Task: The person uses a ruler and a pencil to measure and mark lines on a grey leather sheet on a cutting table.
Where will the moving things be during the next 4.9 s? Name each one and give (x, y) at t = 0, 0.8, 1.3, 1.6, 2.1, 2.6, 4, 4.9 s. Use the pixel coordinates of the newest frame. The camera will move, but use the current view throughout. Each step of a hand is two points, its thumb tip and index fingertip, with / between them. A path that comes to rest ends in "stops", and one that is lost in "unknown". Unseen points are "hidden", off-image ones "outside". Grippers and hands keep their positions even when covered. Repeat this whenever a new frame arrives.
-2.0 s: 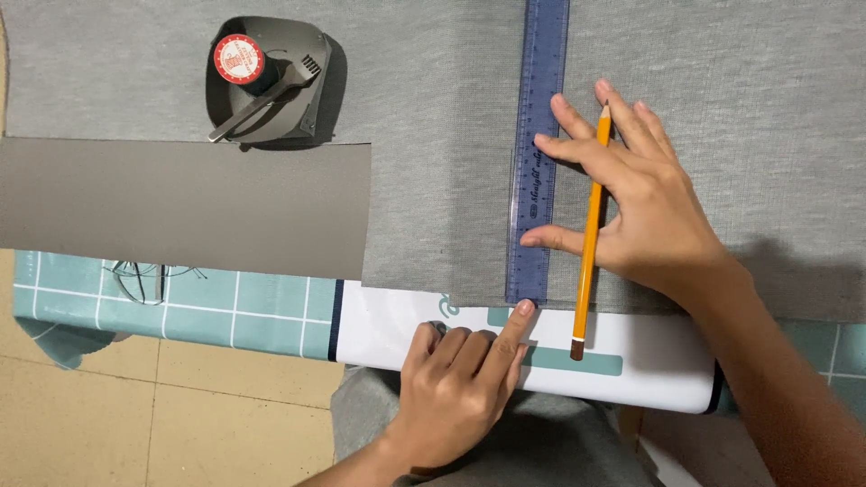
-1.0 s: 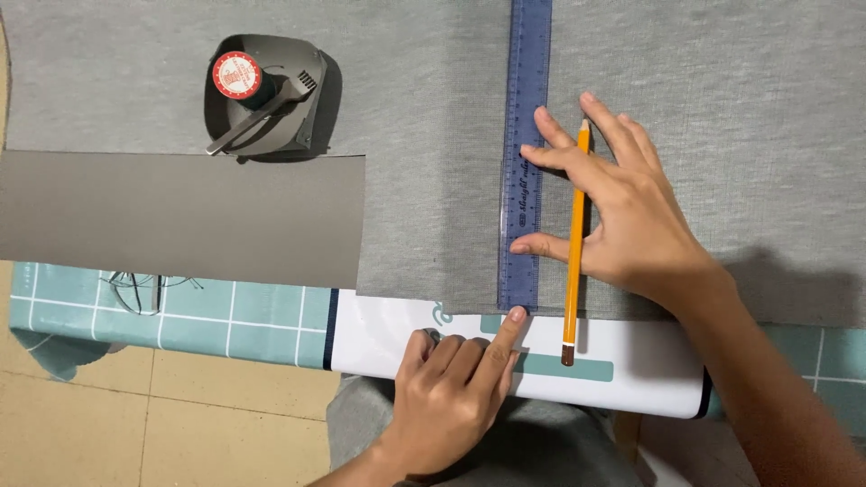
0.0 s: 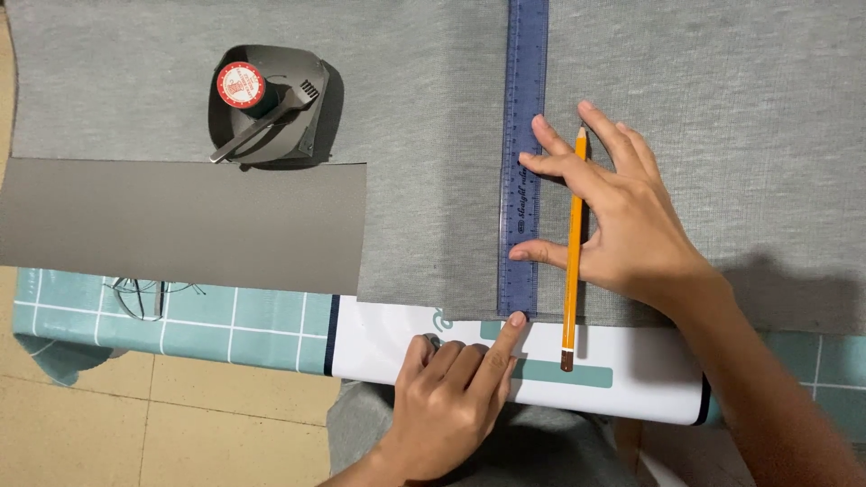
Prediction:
left hand: (506, 353)/(516, 316) (500, 354)/(516, 315) (502, 353)/(514, 314) (502, 351)/(515, 315) (502, 352)/(515, 315) (504, 354)/(515, 315) (506, 355)/(515, 317) (488, 351)/(514, 312)

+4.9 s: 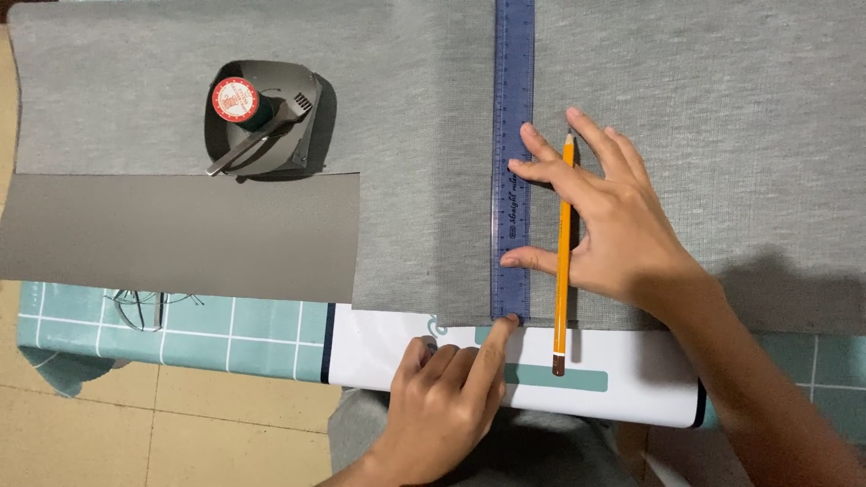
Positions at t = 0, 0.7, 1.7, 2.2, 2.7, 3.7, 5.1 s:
blue transparent ruler: (513, 157) (513, 157) (513, 156) (512, 154) (513, 153) (557, 191) (552, 218)
yellow pencil: (564, 252) (565, 251) (564, 251) (564, 252) (563, 252) (611, 253) (643, 274)
left hand: (483, 356)/(508, 317) (478, 363)/(510, 318) (466, 369)/(507, 325) (490, 355)/(509, 319) (500, 356)/(508, 327) (536, 400)/(497, 328) (418, 272)/(424, 220)
right hand: (508, 265)/(512, 165) (508, 265)/(512, 166) (508, 266)/(512, 163) (508, 267)/(513, 162) (507, 266)/(514, 165) (582, 236)/(568, 206) (594, 246)/(598, 216)

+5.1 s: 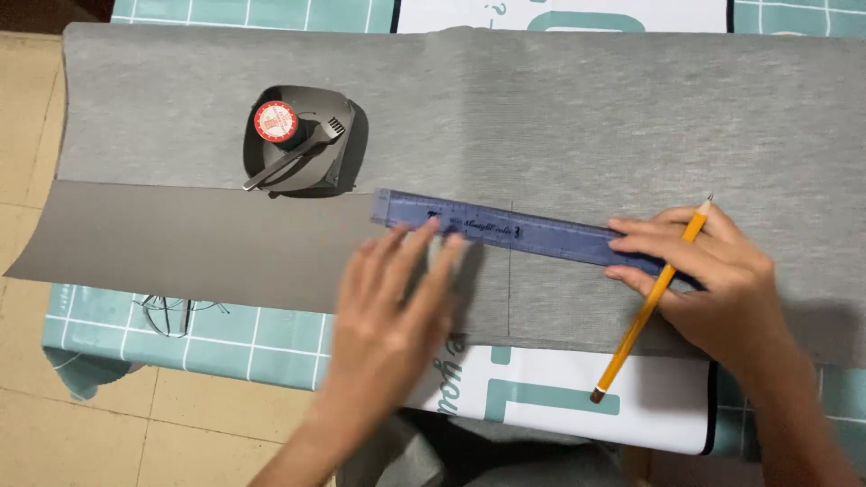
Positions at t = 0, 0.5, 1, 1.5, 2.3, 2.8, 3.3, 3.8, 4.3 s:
blue transparent ruler: (568, 241) (574, 230) (574, 222) (562, 221) stops
left hand: (439, 287)/(449, 238) (509, 320)/(479, 212) (510, 322)/(481, 217) (522, 328)/(479, 219) (538, 341)/(504, 220) (536, 342)/(506, 222) (537, 346)/(506, 222) stops
right hand: (606, 269)/(611, 241) (614, 252)/(617, 232) (614, 240)/(623, 227) (613, 248)/(607, 229) (614, 238)/(611, 225) stops

